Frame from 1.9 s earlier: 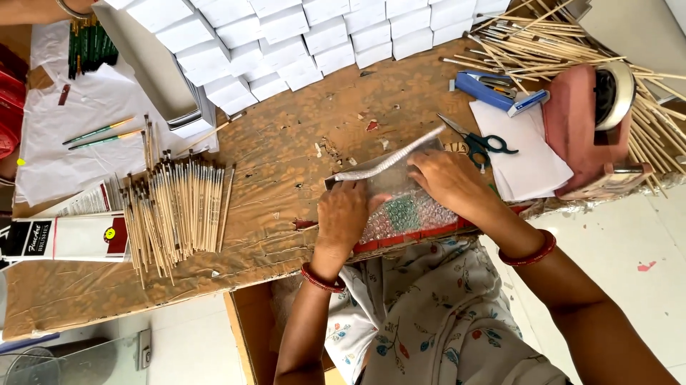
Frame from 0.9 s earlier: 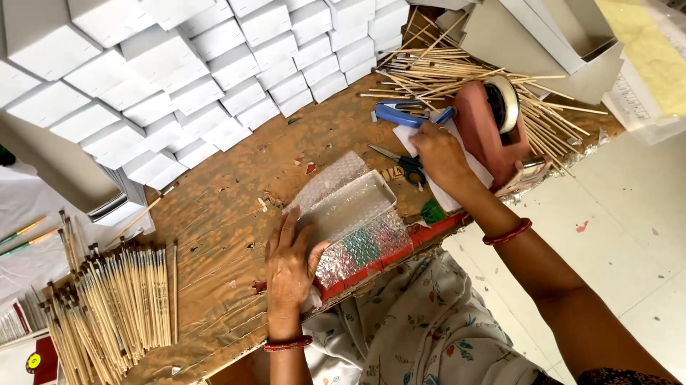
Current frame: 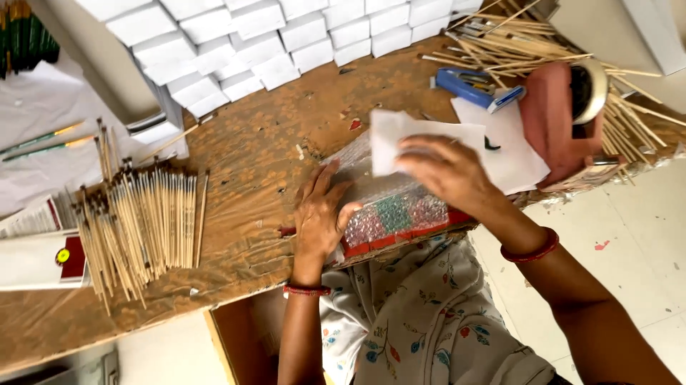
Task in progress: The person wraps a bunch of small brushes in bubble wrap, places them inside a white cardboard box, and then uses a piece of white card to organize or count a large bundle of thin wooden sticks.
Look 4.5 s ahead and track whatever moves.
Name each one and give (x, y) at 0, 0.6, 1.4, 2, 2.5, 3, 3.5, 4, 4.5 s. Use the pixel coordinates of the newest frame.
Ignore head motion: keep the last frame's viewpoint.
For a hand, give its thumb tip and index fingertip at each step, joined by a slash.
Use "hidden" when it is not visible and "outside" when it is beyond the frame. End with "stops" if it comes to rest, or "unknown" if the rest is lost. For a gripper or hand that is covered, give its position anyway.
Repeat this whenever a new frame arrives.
bubble wrap sheet: (388, 203) (373, 188) (369, 173) (290, 144) (302, 124) (338, 102) (340, 103) (331, 110) (331, 110)
open white cardboard box: (375, 182) (374, 179) (381, 177) (311, 111) (316, 114) (327, 103) (328, 96) stops
white paper slip: (423, 143) (373, 181) (372, 178) (284, 132) (295, 123) (332, 103) (329, 97) (318, 92) (318, 92)
bundle of wooden paintbrushes: (113, 237) (113, 237) (113, 237) (105, 239) (120, 220) (100, 234) (247, 124) (239, 144) (235, 118)
single wooden paintbrush: hidden hidden hidden hidden hidden hidden (325, 168) (308, 189) (341, 76)
left hand: (364, 203)/(348, 182) (334, 193)/(323, 196) (377, 204)/(354, 191) (116, 213)/(73, 234) (138, 205)/(101, 223) (119, 223)/(95, 244) (268, 125)/(269, 112) (267, 142)/(260, 125) (254, 136)/(230, 113)
right hand: (406, 164)/(404, 158) (401, 218)/(390, 188) (407, 207)/(395, 175) (331, 128)/(319, 113) (337, 131)/(324, 122) (343, 124)/(332, 105) (342, 107)/(330, 94) (336, 174)/(330, 165) (362, 97)/(348, 84)

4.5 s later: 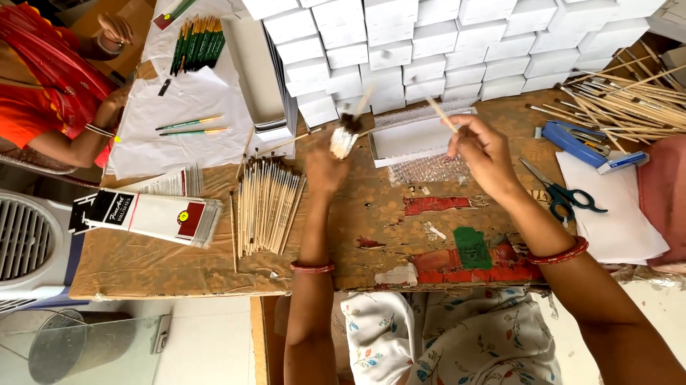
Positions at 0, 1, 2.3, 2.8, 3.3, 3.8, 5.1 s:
bundle of wooden paintbrushes: (344, 137) (373, 161) (373, 154) (372, 147) (370, 145) (377, 146) (383, 151)
single wooden paintbrush: (445, 118) outside (440, 125) (437, 107) (446, 123) (471, 109) (471, 109)
left hand: (348, 154)/(334, 132) (381, 175)/(383, 150) (394, 158)/(390, 148) (393, 152)/(388, 144) (391, 155)/(388, 147) (397, 159)/(394, 146) (400, 159)/(398, 146)
right hand: (458, 138)/(447, 124) (520, 380)/(511, 364) (420, 132)/(407, 123) (428, 118)/(419, 120) (434, 150)/(439, 144) (428, 130)/(418, 116) (405, 143)/(398, 129)

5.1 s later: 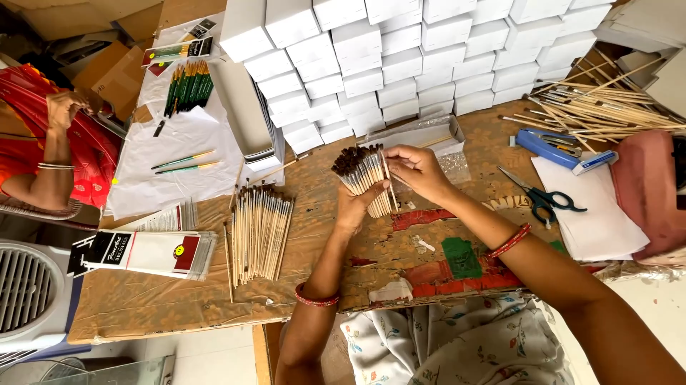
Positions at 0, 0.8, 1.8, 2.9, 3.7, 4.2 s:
small bunch of wooden paintbrushes: (389, 180) (399, 194) (391, 177) (407, 153) (415, 165) (416, 160)
right hand: (389, 169)/(381, 156) (402, 187)/(392, 193) (387, 168)/(382, 161) (404, 156)/(394, 155) (405, 156)/(399, 147) (397, 162)/(394, 150)

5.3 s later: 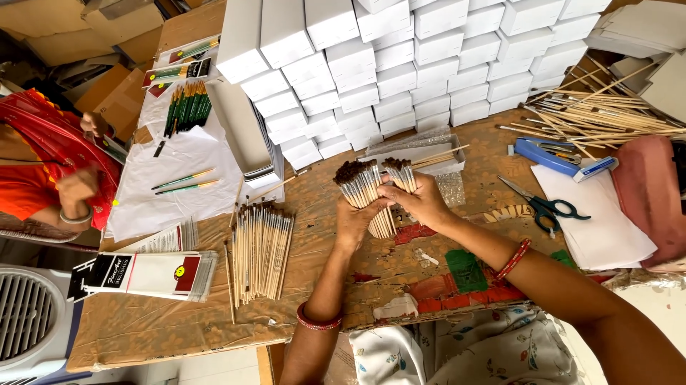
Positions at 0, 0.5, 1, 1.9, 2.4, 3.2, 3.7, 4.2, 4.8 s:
bundle of wooden paintbrushes: (364, 192) (365, 194) (364, 195) (349, 190) (373, 190) (369, 192) (368, 195) stops
small bunch of wooden paintbrushes: (402, 179) (402, 178) (402, 182) (428, 154) stops
left hand: (388, 200)/(384, 182) (385, 198)/(384, 187) (385, 198)/(384, 189) (363, 184)/(353, 182) (391, 198)/(392, 188) (387, 192)/(388, 184) (393, 196)/(387, 183) (388, 195)/(386, 187) (388, 198)/(386, 189)
right hand: (385, 191)/(381, 181) (390, 188)/(386, 180) (388, 190)/(385, 182) (450, 127)/(449, 115) (403, 174)/(397, 168) (399, 171)/(390, 167) (406, 172)/(396, 167) (400, 175)/(393, 168) (393, 189)/(389, 178)

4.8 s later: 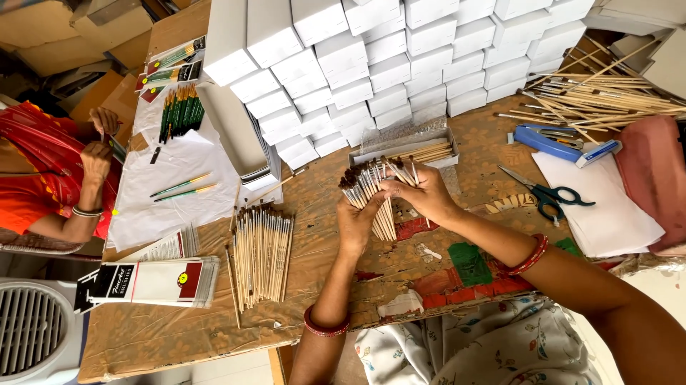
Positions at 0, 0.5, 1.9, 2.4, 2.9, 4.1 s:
bundle of wooden paintbrushes: (368, 195) (375, 195) (383, 191) (396, 187) stops
left hand: (385, 194)/(383, 185) (383, 196)/(384, 188) (386, 191)/(380, 182) (381, 191)/(379, 183) (365, 188)/(370, 174) (367, 185)/(375, 171)
right hand: (390, 185)/(385, 174) (390, 181)/(384, 176) (395, 177)/(387, 171) (401, 172)/(393, 157) (399, 174)/(395, 167) (390, 186)/(383, 172)

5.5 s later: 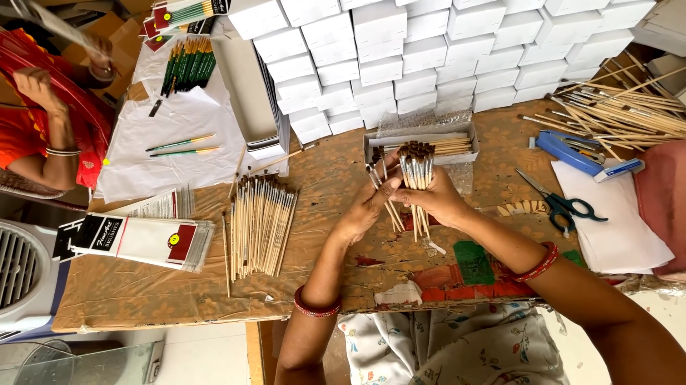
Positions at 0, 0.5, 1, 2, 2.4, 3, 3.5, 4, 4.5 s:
bundle of wooden paintbrushes: (416, 182) (367, 219) (371, 145) (379, 147) stops
bundle of wooden paintbrushes: (270, 227) (270, 227) (270, 227) (250, 199) (282, 151) (350, 172) stops
left hand: (394, 181)/(394, 154) (328, 155)/(331, 143) (306, 159)/(299, 152) (255, 207)/(243, 208) (290, 173)/(282, 167) (370, 192)/(371, 172) (371, 185)/(365, 167) (371, 185)/(364, 167) (376, 184)/(371, 171)
right hand: (396, 193)/(395, 183) (369, 244)/(361, 236) (393, 151)/(384, 130) (331, 174)/(319, 173) (371, 153)/(366, 154) (365, 176)/(358, 164) (369, 176)/(364, 170) (380, 160)/(371, 154) (396, 147)/(384, 145)

